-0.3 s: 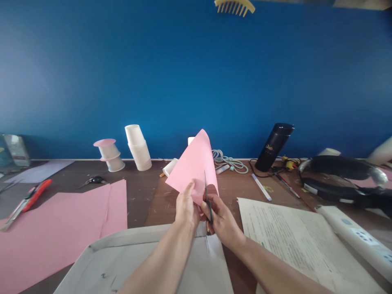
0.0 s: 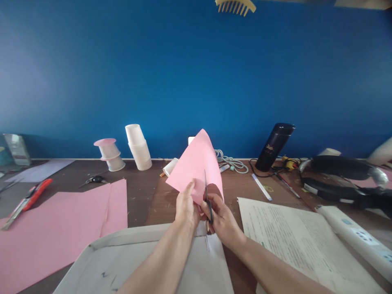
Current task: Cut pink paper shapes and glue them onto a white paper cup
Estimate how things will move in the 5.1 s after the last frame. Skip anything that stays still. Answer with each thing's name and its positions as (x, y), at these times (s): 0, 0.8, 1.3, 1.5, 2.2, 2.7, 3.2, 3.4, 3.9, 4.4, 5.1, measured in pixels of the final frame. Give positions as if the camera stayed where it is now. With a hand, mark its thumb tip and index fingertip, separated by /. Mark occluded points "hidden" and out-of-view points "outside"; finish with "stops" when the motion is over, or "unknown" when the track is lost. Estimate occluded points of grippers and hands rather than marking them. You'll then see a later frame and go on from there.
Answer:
left hand: (194, 180)/(199, 189) (195, 179)/(200, 187) (194, 178)/(199, 185) (194, 178)/(198, 185) (194, 178)/(197, 184) (193, 177)/(196, 182) (193, 177)/(196, 182) (193, 177)/(195, 181) (193, 177)/(193, 179) stops

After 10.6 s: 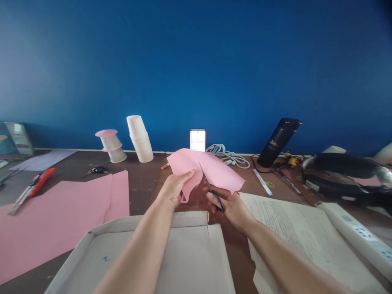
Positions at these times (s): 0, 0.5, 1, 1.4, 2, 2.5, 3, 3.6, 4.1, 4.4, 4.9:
black-handled scissors: (209, 188) (210, 186) (210, 188) (210, 188) (210, 189) (210, 189) (210, 189) (209, 191) (227, 216) (209, 202) (208, 198)
left hand: (196, 170)/(195, 171) (198, 172)/(196, 174) (198, 172)/(196, 173) (198, 172)/(196, 174) (197, 172)/(196, 172) (196, 173)/(194, 172) (195, 173)/(193, 171) (193, 170)/(191, 171) (180, 171)/(179, 175) (183, 170)/(180, 174) (189, 170)/(185, 171)
right hand: (208, 193)/(203, 190) (210, 191)/(204, 190) (209, 192)/(204, 189) (209, 193)/(204, 189) (208, 193)/(205, 190) (208, 193)/(205, 192) (208, 195)/(204, 192) (206, 196)/(202, 196) (235, 219)/(218, 225) (210, 203)/(208, 210) (208, 199)/(204, 206)

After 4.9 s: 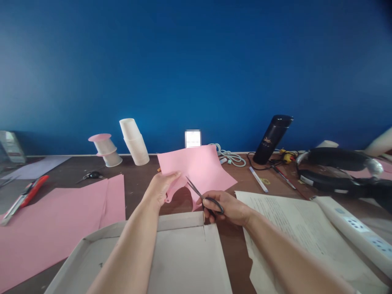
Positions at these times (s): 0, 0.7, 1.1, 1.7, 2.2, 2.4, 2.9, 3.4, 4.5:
pink paper sheet: (196, 170) (199, 167) (200, 165) stops
black-handled scissors: (203, 198) (206, 188) stops
left hand: (184, 171)/(180, 172) (191, 172)/(189, 170) (192, 174)/(191, 171) (192, 173)/(191, 170) (191, 174)/(191, 168) (191, 174)/(191, 169) stops
right hand: (203, 199)/(200, 206) (207, 191)/(200, 192) (207, 191)/(200, 191) (206, 193)/(201, 192) stops

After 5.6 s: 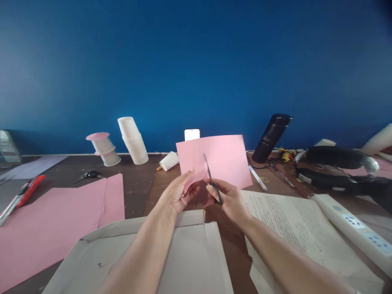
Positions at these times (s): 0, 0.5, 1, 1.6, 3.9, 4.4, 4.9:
pink paper sheet: (214, 162) (220, 164) (219, 160) (223, 163) hidden hidden (221, 168)
black-handled scissors: (211, 181) (216, 176) (218, 176) (218, 176) (210, 181) stops
left hand: (195, 168)/(196, 172) (216, 181)/(214, 175) unknown
right hand: (208, 186)/(204, 181) (214, 181)/(208, 176) (215, 179)/(210, 176) (214, 181)/(209, 178) (207, 187)/(202, 181) stops

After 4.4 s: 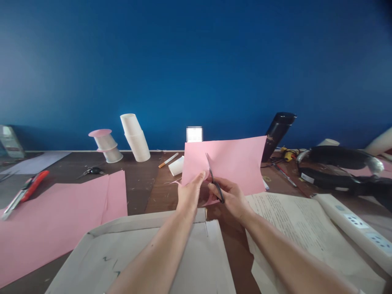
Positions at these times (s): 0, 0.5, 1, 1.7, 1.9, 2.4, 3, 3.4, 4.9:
pink paper sheet: hidden (224, 166) (221, 168) (221, 168) (221, 168) (220, 169) (219, 169) (216, 169) (214, 170)

